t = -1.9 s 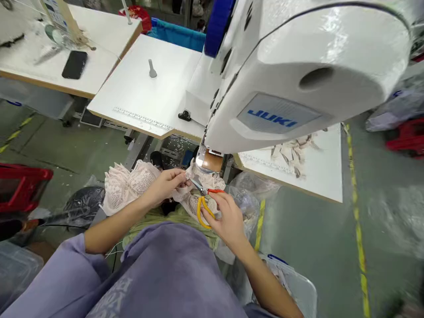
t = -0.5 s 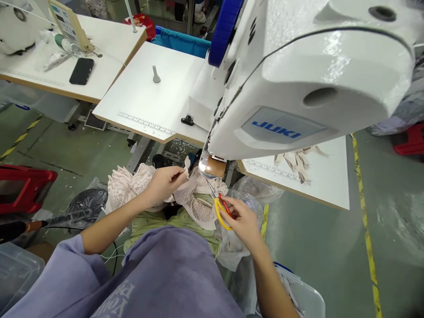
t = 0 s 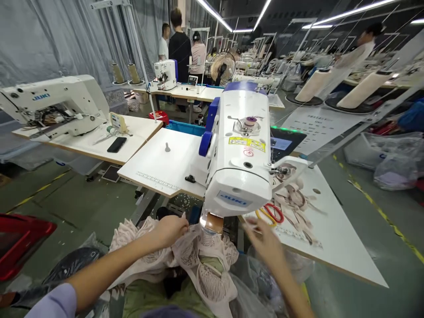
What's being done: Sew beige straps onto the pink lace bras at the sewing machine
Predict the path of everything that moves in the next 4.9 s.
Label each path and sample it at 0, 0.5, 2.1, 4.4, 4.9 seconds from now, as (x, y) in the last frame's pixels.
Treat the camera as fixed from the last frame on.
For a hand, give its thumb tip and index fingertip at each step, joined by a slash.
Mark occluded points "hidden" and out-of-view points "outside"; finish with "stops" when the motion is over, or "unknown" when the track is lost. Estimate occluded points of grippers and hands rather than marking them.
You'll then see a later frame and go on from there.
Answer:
pink lace bra: (202, 263) (216, 268) (223, 236) (220, 258) (215, 259)
beige strap: hidden hidden hidden (283, 188) (294, 198)
left hand: (188, 229)/(187, 235) (221, 251)/(215, 266) (207, 226)/(208, 221) (221, 265)/(205, 266) (215, 260)/(201, 263)

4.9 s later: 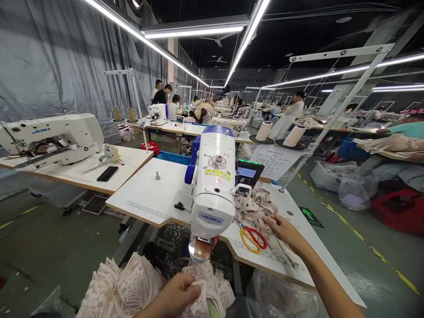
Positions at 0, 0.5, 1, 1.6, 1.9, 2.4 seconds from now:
pink lace bra: (207, 289) (198, 284) outside outside (198, 303) (204, 290)
beige strap: (269, 220) (251, 246) (225, 282) (211, 298) (226, 286) (210, 293)
left hand: (206, 288)/(193, 297) outside (196, 301)/(177, 310) (213, 297)/(200, 313) (204, 282)/(190, 294) (210, 301)/(197, 307)
right hand: (263, 214)/(269, 224) outside (260, 276)/(257, 270) (209, 287)/(201, 297) (227, 275)/(221, 278) (208, 289)/(200, 293)

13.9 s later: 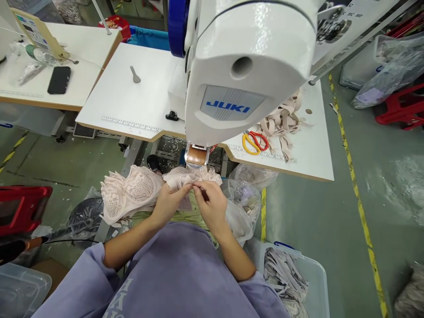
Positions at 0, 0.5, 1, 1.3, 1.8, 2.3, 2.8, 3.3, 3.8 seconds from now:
beige strap: (197, 184) (200, 189) (200, 190) (203, 183) (202, 182) (206, 190) (210, 188) (210, 187) (207, 187)
left hand: (193, 184)/(196, 183) (195, 192)/(195, 194) (196, 191)/(194, 194) (192, 184)/(187, 188) (193, 184)/(190, 190) (197, 191)/(203, 186) (197, 188)/(194, 195) (201, 188)/(198, 195) (200, 185)/(195, 190)
right hand: (197, 188)/(193, 186) (198, 194)/(199, 195) (198, 193)/(197, 196) (207, 189)/(207, 187) (202, 191)/(207, 190) (203, 194)/(200, 190) (205, 190)/(204, 192) (202, 189)/(201, 191) (201, 189)/(199, 189)

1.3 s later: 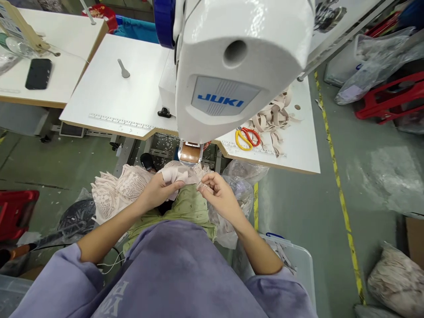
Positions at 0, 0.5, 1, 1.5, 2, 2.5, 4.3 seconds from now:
pink lace bra: (184, 175) (185, 174) (187, 178) (188, 178) (188, 179) (187, 179) (184, 162)
beige strap: (197, 181) (196, 181) (200, 189) (205, 186) (204, 185) (201, 185) hidden
left hand: (186, 182)/(182, 187) (187, 183)/(184, 189) (191, 190)/(198, 185) (192, 186)/(188, 194) (196, 187)/(192, 193) (194, 183)/(189, 188) (179, 172)/(191, 154)
right hand: (201, 187)/(201, 184) (197, 190)/(201, 188) (198, 192)/(194, 189) (199, 188)/(198, 190) (197, 188)/(195, 189) (195, 188)/(193, 187) (196, 153)/(193, 153)

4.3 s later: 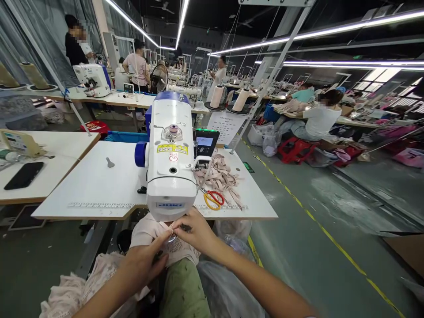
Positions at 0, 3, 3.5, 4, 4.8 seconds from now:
pink lace bra: (166, 240) (166, 237) (163, 237) (170, 248) (179, 257)
left hand: (162, 252)/(171, 230) (173, 248)/(171, 226) (169, 249)/(168, 225) (193, 277)/(179, 246) (162, 273)/(163, 285)

